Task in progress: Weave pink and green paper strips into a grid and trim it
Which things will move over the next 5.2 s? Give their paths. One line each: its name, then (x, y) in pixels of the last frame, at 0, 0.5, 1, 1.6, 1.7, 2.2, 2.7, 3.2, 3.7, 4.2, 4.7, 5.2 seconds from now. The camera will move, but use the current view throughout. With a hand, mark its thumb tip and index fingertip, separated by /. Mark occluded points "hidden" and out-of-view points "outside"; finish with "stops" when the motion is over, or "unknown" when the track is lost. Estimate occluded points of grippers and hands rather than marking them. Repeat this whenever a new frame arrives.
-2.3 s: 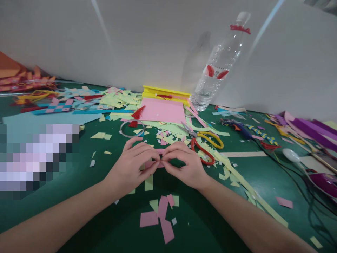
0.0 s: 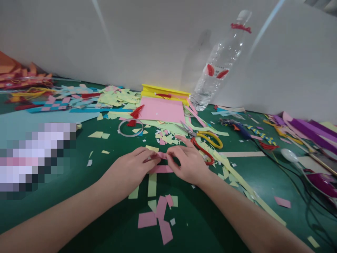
left hand: (148, 165)/(158, 162) (150, 163)/(157, 158) (151, 160)/(156, 155) (150, 160)/(156, 156) (150, 160)/(156, 157) (149, 159)/(154, 158) (150, 163)/(157, 162) (153, 162)/(154, 155) (154, 158)/(156, 156) (155, 157)/(158, 158) (157, 158)/(160, 154) (157, 158)/(160, 156)
right hand: (168, 155)/(168, 158) (171, 148)/(171, 151) (159, 153)/(161, 160) (158, 155)/(160, 149) (161, 154)/(161, 149) (175, 145)/(173, 143) (165, 155)/(163, 158) (164, 154)/(161, 152) (159, 158)/(160, 161) stops

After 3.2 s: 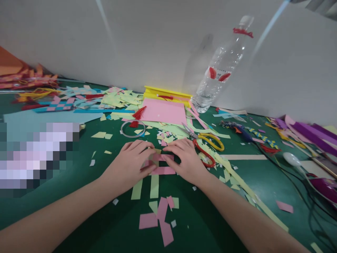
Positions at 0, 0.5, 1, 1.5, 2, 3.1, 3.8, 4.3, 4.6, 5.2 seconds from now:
woven pink and green paper grid: (154, 169) (153, 173) (153, 175) (153, 173) (154, 174) (151, 161) (155, 152) (152, 160) (158, 159) (161, 162)
left hand: (154, 163)/(156, 156) (156, 160)/(158, 157) (157, 158)/(160, 159) (159, 159)/(162, 156) (159, 160)/(161, 157) (152, 147)/(152, 146) (147, 141)/(146, 134) (150, 145)/(147, 132) (153, 154)/(159, 146) (157, 167)/(161, 165)
right hand: (166, 156)/(163, 153) (161, 159)/(162, 163) (162, 159)/(163, 163) (162, 157)/(163, 162) (162, 157)/(163, 163) (163, 158)/(163, 159) (173, 143)/(173, 154) (185, 138)/(186, 145) (168, 163)/(168, 157) (169, 177)/(164, 156)

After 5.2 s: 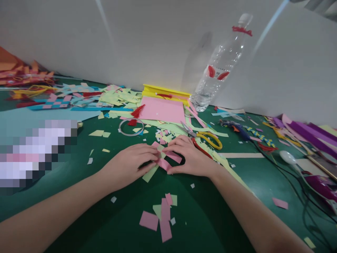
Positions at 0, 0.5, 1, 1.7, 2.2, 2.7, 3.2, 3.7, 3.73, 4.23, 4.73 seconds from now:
left hand: (155, 165)/(159, 163) (159, 160)/(157, 162) (157, 163)/(160, 156) (160, 181)/(164, 174) (160, 180)/(163, 175) stops
right hand: (168, 175)/(162, 154) (174, 151)/(175, 153) (164, 165)/(160, 166) (163, 164)/(160, 166) (164, 164)/(163, 169) (164, 165)/(163, 168) (163, 163)/(161, 169) (163, 161)/(162, 170) (163, 161)/(162, 169) (165, 162)/(171, 172) (165, 162)/(168, 172)

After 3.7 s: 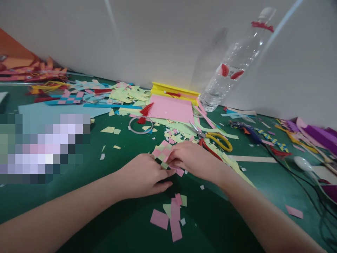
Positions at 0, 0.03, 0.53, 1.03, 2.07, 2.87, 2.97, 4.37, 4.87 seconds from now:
right hand: (173, 161)/(171, 169) (173, 161)/(171, 168) (175, 161)/(180, 172) (175, 161)/(178, 171) (174, 162)/(183, 174) (176, 164)/(174, 167) (175, 164)/(174, 167) (171, 157)/(174, 158) (195, 144)/(193, 143)

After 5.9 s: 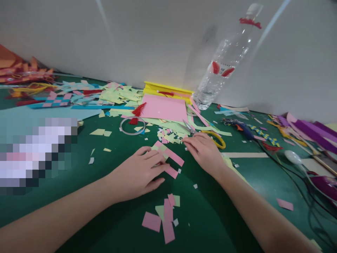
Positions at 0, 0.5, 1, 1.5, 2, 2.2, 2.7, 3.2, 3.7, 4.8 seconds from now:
woven pink and green paper grid: (164, 157) (162, 167) stops
left hand: (163, 178)/(170, 169) (160, 168)/(167, 163) (158, 169)/(165, 168) (157, 169)/(167, 164) (159, 171)/(165, 167) (156, 171)/(162, 167) (156, 172)/(164, 168) (156, 179)/(167, 173) (157, 178)/(168, 174) (157, 178)/(165, 175)
right hand: (189, 143)/(183, 142) (174, 174)/(176, 162) (169, 175)/(172, 160) (180, 158)/(181, 166) (169, 166)/(168, 168) (171, 170)/(174, 173) (169, 166)/(168, 167) (168, 163)/(169, 168) (168, 164)/(172, 169) (167, 163)/(169, 166)

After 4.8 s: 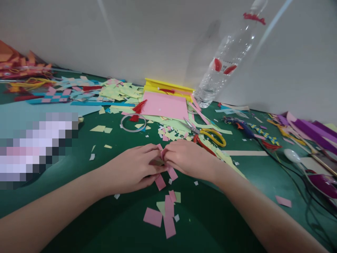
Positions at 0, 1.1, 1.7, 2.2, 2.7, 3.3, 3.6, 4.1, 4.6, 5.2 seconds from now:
right hand: (168, 160)/(170, 163) (171, 160)/(172, 163) (171, 163)/(173, 168) (173, 164)/(173, 168) (173, 161)/(174, 167) (175, 161)/(174, 166) stops

